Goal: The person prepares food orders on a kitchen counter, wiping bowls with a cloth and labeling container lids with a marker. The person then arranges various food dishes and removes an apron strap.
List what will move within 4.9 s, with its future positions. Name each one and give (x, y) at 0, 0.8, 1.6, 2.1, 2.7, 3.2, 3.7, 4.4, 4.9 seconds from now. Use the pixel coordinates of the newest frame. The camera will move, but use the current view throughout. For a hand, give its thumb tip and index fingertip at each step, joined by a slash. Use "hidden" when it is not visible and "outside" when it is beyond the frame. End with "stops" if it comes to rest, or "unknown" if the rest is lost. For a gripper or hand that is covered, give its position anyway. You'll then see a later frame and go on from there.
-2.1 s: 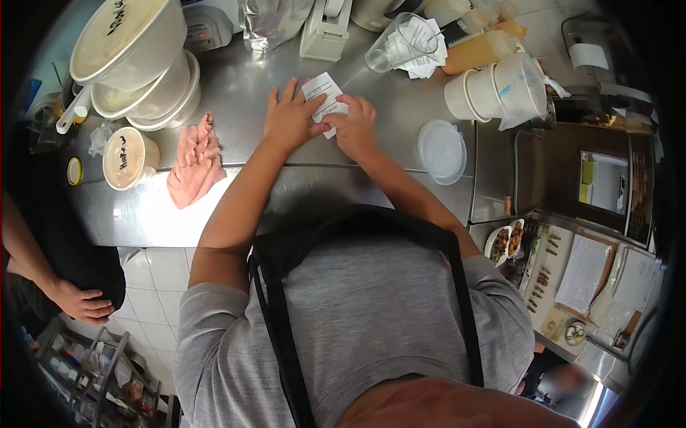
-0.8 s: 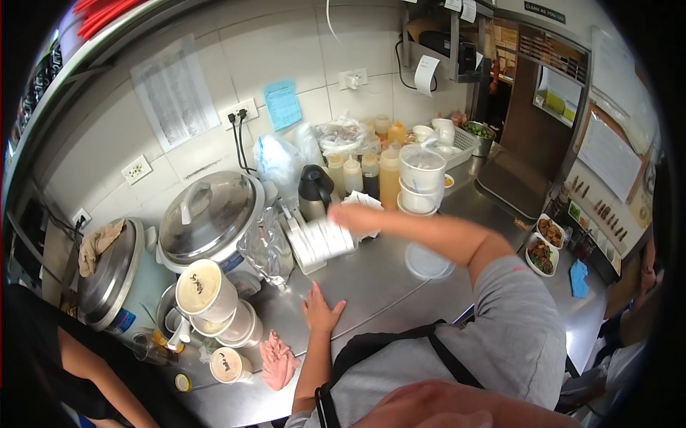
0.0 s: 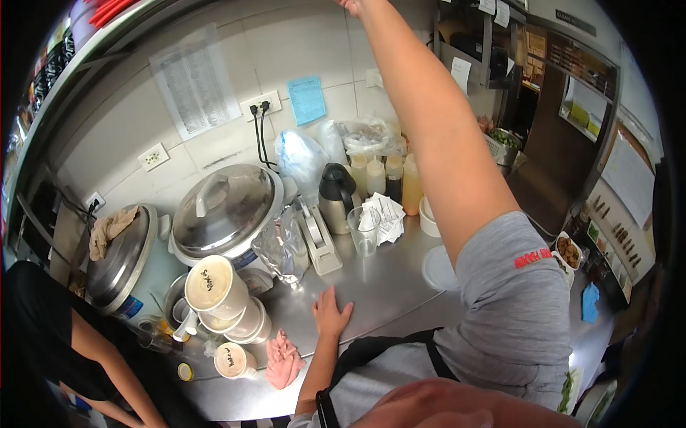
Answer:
round white paper tub of green beans: hidden (599, 331) (599, 331) (599, 331) (599, 331) (603, 321) (571, 304) (522, 289) (533, 289)
left hand: (351, 305)/(332, 288) (425, 329)/(437, 306) outside outside (525, 410)/(542, 398) (585, 302)/(578, 303) (576, 302)/(566, 297) (538, 298)/(519, 290) (546, 296)/(530, 288)
right hand: outside outside/(439, 422) outside outside (607, 322)/(607, 323) (610, 333)/(607, 331) (600, 302)/(593, 299) (625, 282)/(624, 283) (634, 291)/(630, 292)

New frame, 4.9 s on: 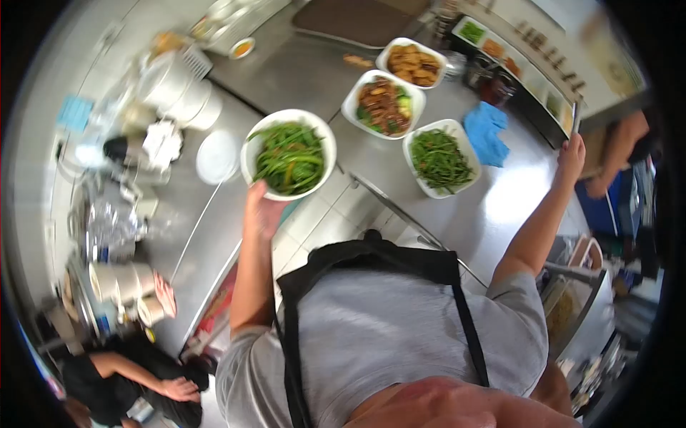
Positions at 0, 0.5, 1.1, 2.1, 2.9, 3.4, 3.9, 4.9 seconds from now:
round white paper tub of green beans: (288, 155) (244, 198) (176, 239) (161, 256) (198, 226) (240, 173) (215, 177) (160, 328)
metal tongs: (576, 118) (232, 182) (155, 257) (154, 283) (191, 252) (558, 103) hidden hidden
left hand: (262, 183)/(272, 161) (211, 232)/(222, 196) (157, 269)/(168, 242) (145, 285)/(154, 257) (175, 257)/(190, 233) (215, 205)/(231, 179) (197, 206)/(206, 189) (158, 349)/(162, 338)
right hand: (576, 134)/(568, 132) (263, 195)/(261, 174) (164, 263)/(158, 255) (157, 284)/(155, 275) (207, 259)/(211, 246) (565, 118)/(569, 114) (556, 85)/(559, 88) (166, 309)/(163, 309)

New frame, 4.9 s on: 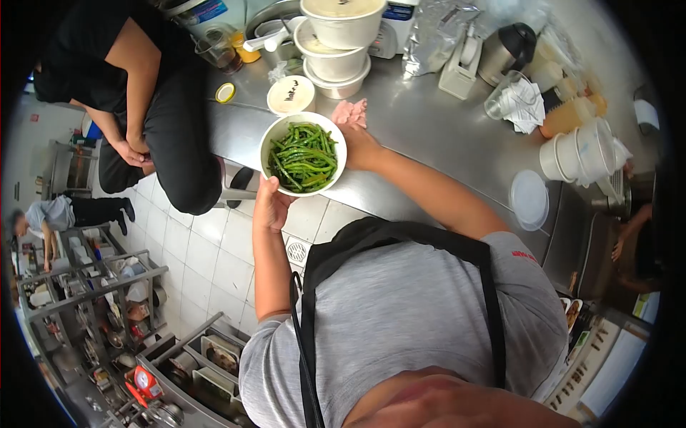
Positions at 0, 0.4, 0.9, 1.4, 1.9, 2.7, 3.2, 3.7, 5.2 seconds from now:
round white paper tub of green beans: (303, 154) (360, 153) (435, 173) (444, 177) (451, 173) (447, 143) (453, 141) (450, 131) (474, 101)
pink cloth: (349, 113) (407, 114) (417, 135) (427, 139) (437, 138) (478, 145) (475, 156) (477, 150) (523, 137)
left hand: (276, 176)/(279, 156) (327, 151)/(343, 150) (422, 139)/(423, 149) (434, 149)/(432, 154) (443, 149)/(440, 154) (432, 133)/(431, 137) (437, 140)/(438, 141) (432, 131)/(451, 135) (452, 95)/(475, 100)
right hand: (335, 149)/(328, 142) (407, 103)/(408, 109) (423, 137)/(418, 130) (440, 139)/(438, 131) (450, 138)/(449, 129) (478, 155)/(476, 151) (475, 162)/(473, 154) (476, 155)/(473, 146) (493, 140)/(495, 130)

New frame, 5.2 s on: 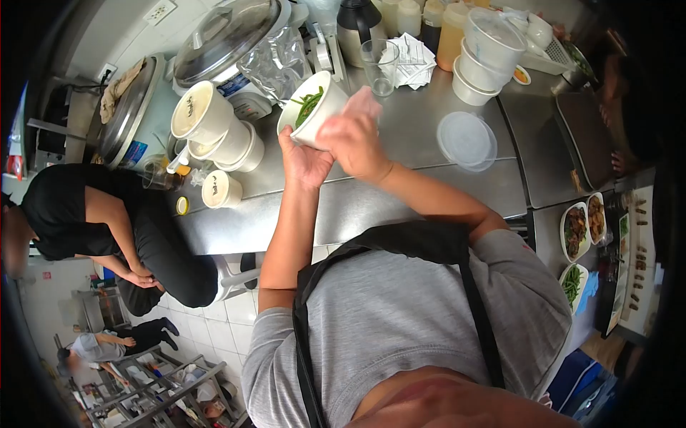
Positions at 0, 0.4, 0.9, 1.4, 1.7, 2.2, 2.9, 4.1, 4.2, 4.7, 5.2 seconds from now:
round white paper tub of green beans: (314, 111) (317, 108) (314, 112) (306, 121) (238, 158) (200, 226) (261, 186) (369, 169) (370, 168) (370, 158) (377, 155)
pink cloth: (360, 108) (361, 102) (351, 154) (361, 123) (364, 111) (275, 183) (288, 163) stops
translucent plastic lid: (465, 139) (465, 139) (465, 139) (465, 139) (465, 139) (465, 139) (465, 139) (370, 164) (373, 164) (373, 159) (379, 155)
left hand: (289, 124)/(317, 108) (294, 126)/(322, 110) (299, 133)/(299, 118) (266, 131)/(299, 116) (214, 185)/(235, 157) (186, 259)/(197, 229) (242, 207)/(253, 189) (347, 161)/(338, 148) (354, 165)/(340, 146) (350, 138)/(352, 137) (340, 141)/(344, 137)
right hand: (333, 134)/(329, 125) (329, 138)/(326, 133) (351, 97)/(342, 89) (336, 82)/(328, 79) (357, 112)/(356, 105) (278, 184)/(273, 181) (353, 149)/(354, 137) (377, 177)/(375, 155) (373, 173)/(373, 143) (370, 160)/(370, 128) (322, 67)/(332, 78)

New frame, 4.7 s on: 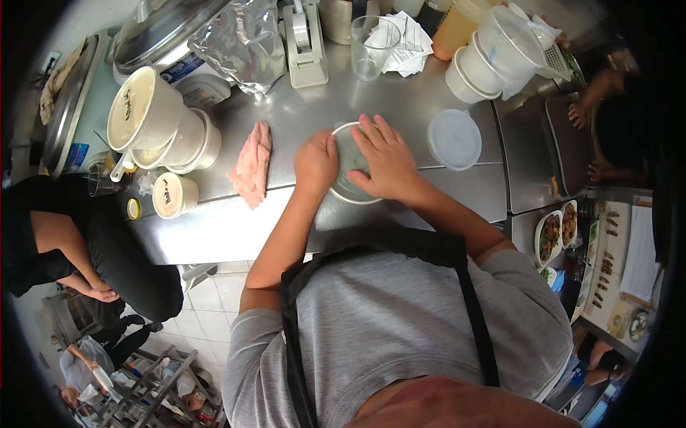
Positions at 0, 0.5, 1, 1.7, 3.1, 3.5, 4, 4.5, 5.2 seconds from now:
round white paper tub of green beans: (357, 166) (363, 159) (365, 156) (365, 156) (397, 148) (383, 148) (385, 146) (403, 158) (403, 158)
translucent plastic lid: (357, 163) (363, 157) (365, 154) (365, 154) (397, 143) (382, 144) (385, 143) (404, 157) (404, 157)
strip of clear tape: hidden hidden (317, 125) (353, 156) (393, 143) hidden hidden hidden hidden
left hand: (332, 138)/(332, 135) (318, 138)/(321, 132) (308, 61)/(308, 73) (290, 138)/(292, 145) (368, 157)/(371, 152) (350, 154)/(343, 156) (324, 5)/(306, 3) outside (440, 149)/(440, 130)
right hand: (356, 168)/(359, 129) (299, 42)/(307, 55) (329, 199)/(343, 200) (427, 160)/(434, 169) (430, 132)/(412, 125) (415, 126)/(408, 115) (413, 161)/(420, 126) (423, 161)/(428, 127) (443, 134)/(435, 131)

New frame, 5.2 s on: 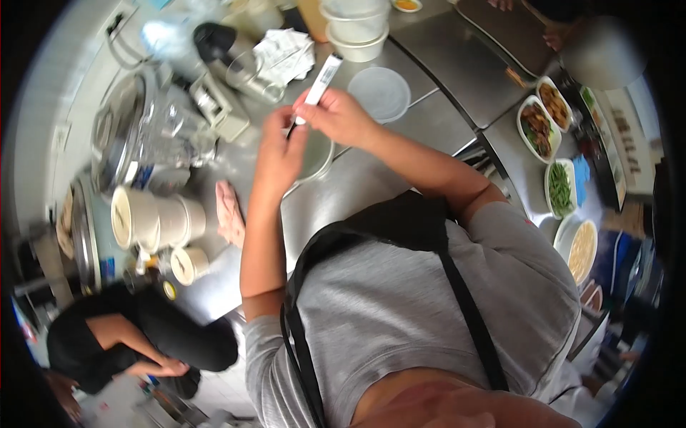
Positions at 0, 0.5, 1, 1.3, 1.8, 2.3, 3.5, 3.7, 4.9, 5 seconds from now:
round white paper tub of green beans: (312, 155) (297, 150) stops
translucent plastic lid: (312, 153) (296, 149) stops
white marker pen: (319, 86) (305, 102) (296, 123) (296, 117) (309, 137) (310, 136) (303, 141) (303, 148) (315, 129) (316, 128)
black marker cap: (290, 129) (265, 182) (268, 177) stops
left hand: (304, 126)/(299, 112) (278, 169)/(280, 178) (280, 165)/(280, 172) stops
right hand: (297, 115)/(294, 116) (288, 117)/(295, 115) (283, 146)/(293, 141) (278, 139)/(285, 135) (292, 154)/(294, 149) (295, 152)/(296, 150) (285, 163)/(288, 158) (285, 163)/(287, 159) (297, 145)/(300, 142) (298, 143)/(301, 141)

